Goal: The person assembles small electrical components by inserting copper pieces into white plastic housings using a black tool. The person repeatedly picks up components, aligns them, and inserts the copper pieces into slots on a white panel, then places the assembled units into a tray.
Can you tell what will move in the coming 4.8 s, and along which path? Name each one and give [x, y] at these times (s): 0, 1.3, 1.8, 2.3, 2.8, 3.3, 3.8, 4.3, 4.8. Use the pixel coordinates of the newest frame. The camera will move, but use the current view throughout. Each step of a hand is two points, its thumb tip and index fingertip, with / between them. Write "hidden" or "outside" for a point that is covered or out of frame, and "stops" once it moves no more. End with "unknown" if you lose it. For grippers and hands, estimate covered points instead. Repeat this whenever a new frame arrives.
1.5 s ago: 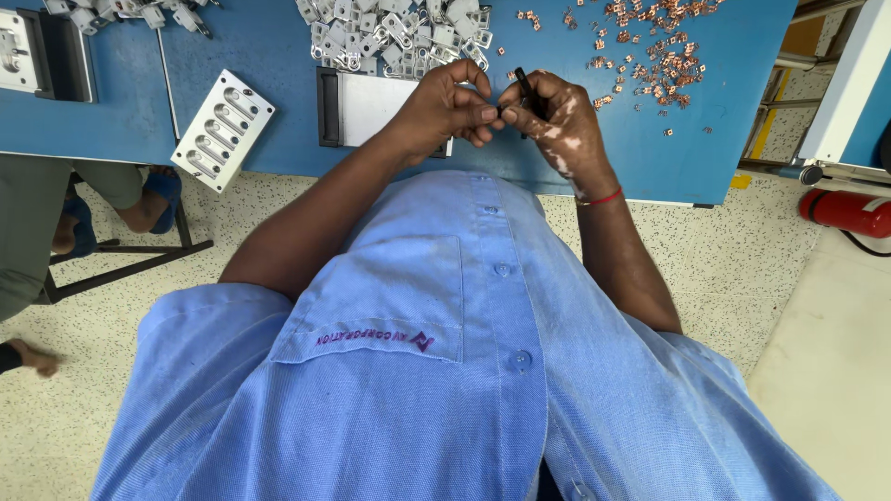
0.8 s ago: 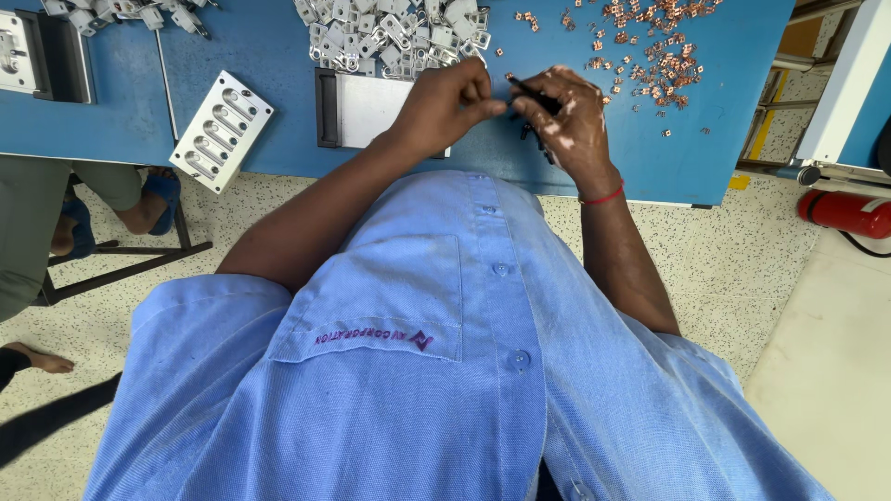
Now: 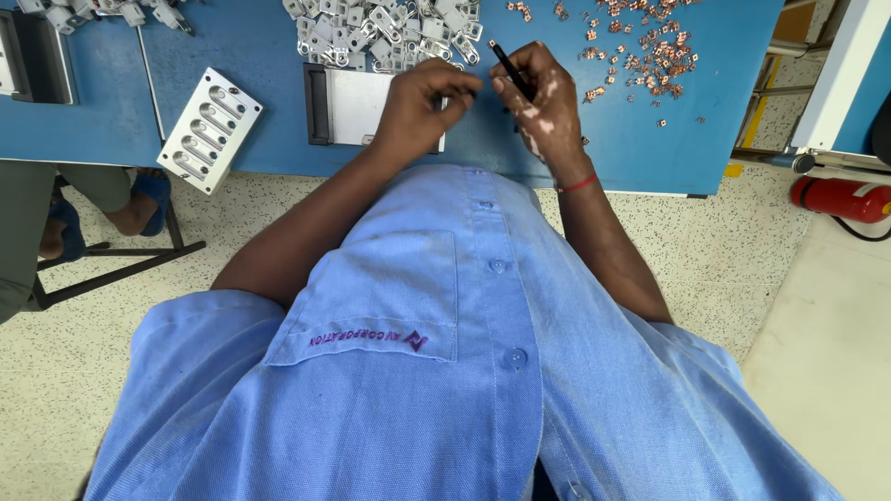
black tweezers: [512, 72] [522, 80] [515, 77] [507, 75] [492, 101] [496, 114] [472, 160] [471, 136] [473, 137]
white five-slot jig plate: [210, 131] [210, 131] [210, 131] [210, 131] [210, 131] [210, 131] [218, 117] [293, 125] [340, 114]
black pin with copper piece: hidden hidden hidden [454, 104] [462, 107] [466, 132] [450, 182] [451, 155] [453, 155]
left hand: [469, 101]/[479, 88] [468, 122]/[474, 102] [451, 133]/[450, 136] [451, 104]/[459, 92] [456, 119]/[457, 86] [450, 145]/[448, 101] [258, 158]/[201, 103] [316, 122]/[333, 116] [363, 127]/[383, 123]
right hand: [495, 79]/[509, 71] [503, 74]/[512, 63] [483, 56]/[486, 42] [491, 91]/[491, 86] [473, 113]/[484, 87] [473, 137]/[481, 117] [448, 188]/[450, 174] [452, 159]/[458, 148] [454, 160]/[461, 148]

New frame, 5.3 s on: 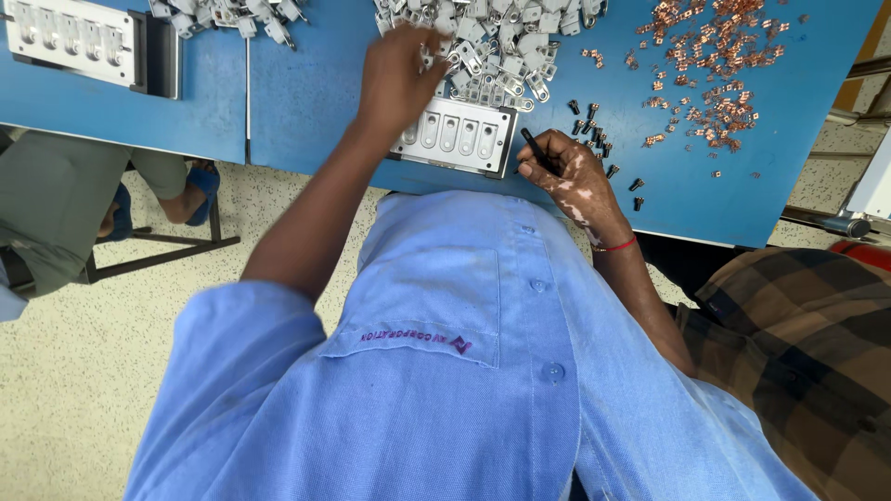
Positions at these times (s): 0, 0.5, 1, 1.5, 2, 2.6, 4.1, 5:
black tweezers: [539, 153] [552, 149] [562, 123] [614, 106] [573, 120] [656, 77] [604, 89] [544, 106]
white plastic housing: hidden hidden [509, 117] [511, 119] [510, 126] [483, 113] [473, 110] [473, 110]
black pin with copper piece: [519, 168] [530, 163] [537, 120] [526, 120] hidden hidden hidden hidden
left hand: [445, 66]/[442, 53] [454, 8]/outside [519, 134]/[517, 115] [524, 133]/[525, 113] [522, 140]/[531, 117] [487, 125]/[488, 98] unknown
right hand: [517, 169]/[523, 160] [531, 162]/[536, 155] [543, 124]/[549, 115] [601, 109]/[603, 97] [566, 121]/[563, 115] [642, 79]/[635, 81] [590, 95]/[593, 92] [521, 108]/[528, 94]

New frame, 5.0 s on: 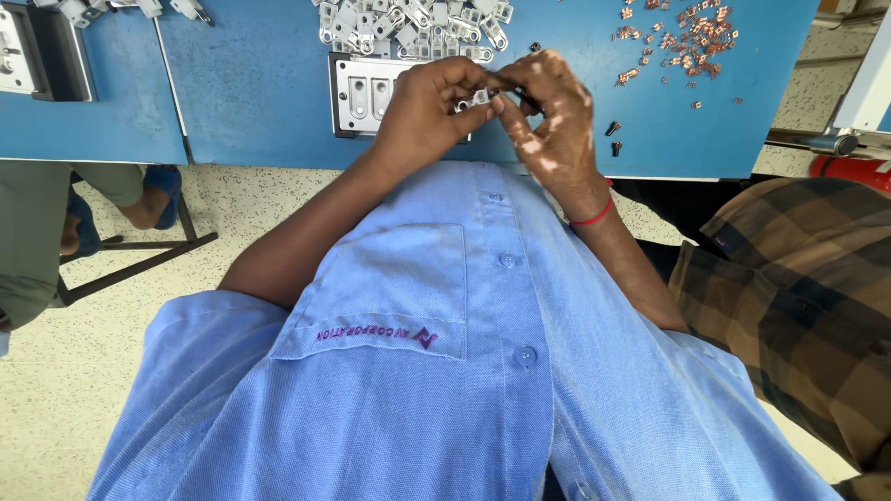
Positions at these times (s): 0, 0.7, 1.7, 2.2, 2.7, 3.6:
black tweezers: [518, 90] [544, 86] [536, 17] [550, 50] [549, 70] [553, 53]
white plastic housing: [473, 100] [471, 101] [422, 97] stops
black pin with copper piece: hidden hidden hidden hidden [518, 84] [486, 90]
left hand: [492, 110]/[491, 88] [494, 112]/[498, 85] [431, 113]/[423, 81] unknown
right hand: [493, 94]/[500, 78] [531, 89]/[528, 84] [533, 46]/[553, 21] [522, 72]/[530, 67] [522, 87]/[531, 81] [532, 69]/[527, 59]

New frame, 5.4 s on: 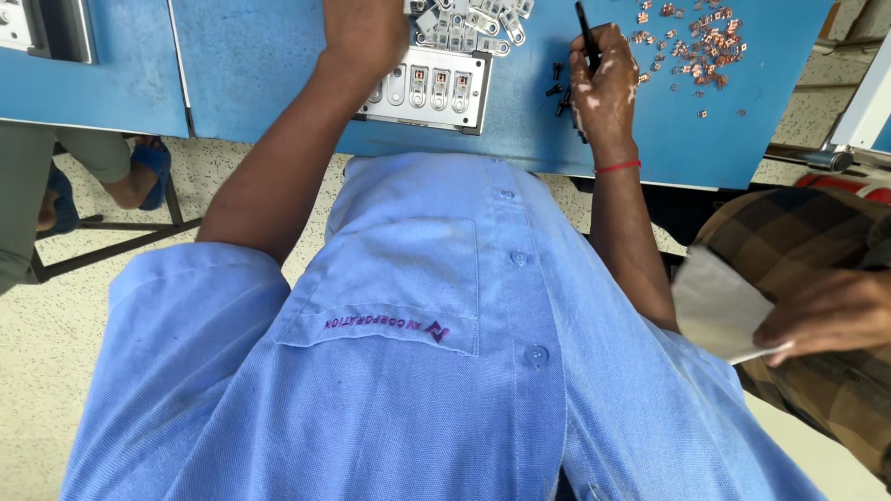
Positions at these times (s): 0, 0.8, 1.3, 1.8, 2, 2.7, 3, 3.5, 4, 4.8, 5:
black tweezers: [588, 39] [529, 74] [578, 51] [592, 58] [635, 44] [555, 44] [567, 61] [568, 63] [577, 63] [519, 81] [521, 84]
white plastic housing: hidden [477, 79] [479, 78] [411, 77] [395, 69] [396, 92] stops
white plastic housing: hidden hidden hidden hidden hidden hidden hidden hidden [437, 22] [496, 87] [498, 90]
black pin with copper piece: hidden hidden hidden hidden hidden hidden [545, 90] [541, 87] [548, 72] [508, 83] [510, 87]
right hand: [576, 50]/[581, 46] [507, 69]/[514, 59] [568, 59]/[574, 44] [583, 60]/[584, 50] [626, 41]/[629, 33] [548, 63]/[556, 56] [550, 70]/[558, 73] [545, 72]/[552, 71] [549, 74]/[556, 65] [512, 89]/[522, 72] [507, 95]/[514, 77]

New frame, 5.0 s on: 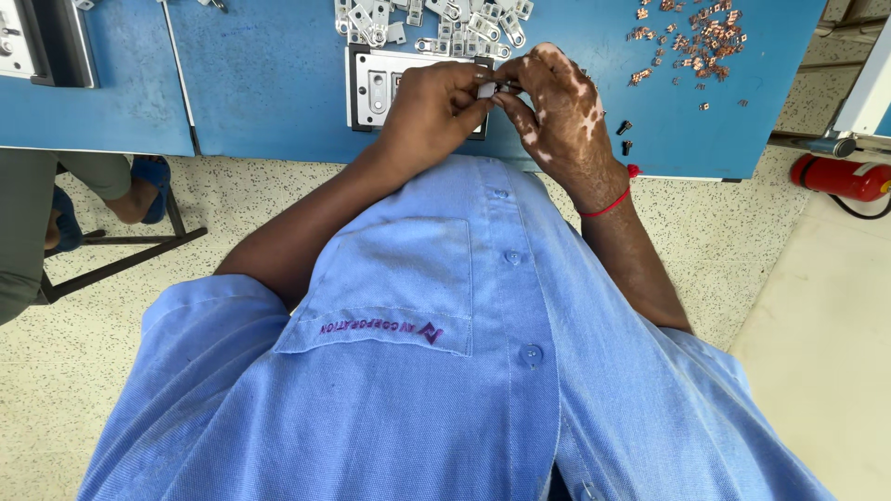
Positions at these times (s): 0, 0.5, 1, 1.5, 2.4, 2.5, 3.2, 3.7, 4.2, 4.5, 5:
black tweezers: [512, 84] [567, 62] [561, 85] [684, 158] hidden hidden hidden hidden [718, 92] [696, 76] [694, 70]
white five-slot jig plate: [415, 92] [415, 92] [415, 92] [415, 92] [278, 185] [236, 200] [84, 135] outside stops
white five-slot jig plate: hidden hidden [166, 116] [166, 116] [166, 116] [166, 116] [166, 116] [219, 143] [223, 67] [357, 115] [381, 81]
white plastic housing: [447, 98] [447, 98] [447, 98] [447, 98] [269, 215] [208, 251] [27, 194] hidden hidden hidden hidden
white plastic housing: [425, 96] [425, 96] [425, 96] [425, 96] [244, 210] [182, 243] [5, 185] hidden hidden hidden hidden
white plastic housing: [402, 94] [402, 94] [402, 94] [402, 94] [232, 200] [173, 229] outside hidden hidden hidden hidden
white plastic housing: [381, 98] [381, 98] [381, 98] [381, 98] [231, 184] [177, 208] outside hidden hidden hidden hidden
white plastic housing: [489, 89] [495, 92] [415, 102] [382, 96] [264, 157] [223, 170] [37, 120] hidden hidden hidden hidden
left hand: [487, 106]/[495, 79] [492, 106]/[500, 81] [430, 117]/[427, 88] [385, 107]/[385, 77] [294, 184]/[299, 177] [252, 203]/[264, 194] [53, 133]/[80, 129] [146, 141]/[100, 133] [265, 88]/[189, 43] [334, 100]/[345, 91] [357, 91]/[370, 87]
right hand: [499, 95]/[505, 76] [566, 71]/[559, 58] [571, 107]/[559, 91] [687, 155]/[671, 156] [594, 171]/[574, 172] [582, 169]/[564, 173] unknown

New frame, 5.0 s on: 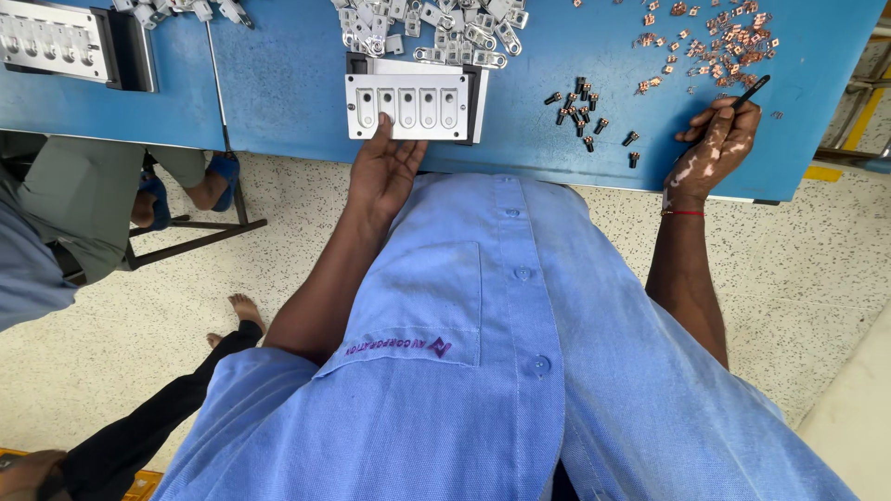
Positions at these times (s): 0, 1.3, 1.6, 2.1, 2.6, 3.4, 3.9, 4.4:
black tweezers: [738, 102] [666, 130] [653, 110] [575, 100] [631, 85] [686, 114] [668, 105] [668, 102]
white five-slot jig plate: [406, 107] [452, 92] stops
white plastic housing: hidden hidden [535, 60] [545, 100] [549, 98] [477, 80] hidden hidden
left hand: [382, 117]/[396, 112] [510, 33]/[525, 29] [529, 70]/[540, 35] [541, 114]/[553, 91] [543, 112]/[555, 86] [484, 93]/[484, 63] unknown
right hand: [732, 101]/[716, 108] [644, 126]/[647, 131] [623, 107]/[628, 107] [549, 103]/[557, 84] [626, 85]/[627, 77] [669, 108]/[661, 110] [653, 108]/[664, 105] [625, 106]/[645, 106]

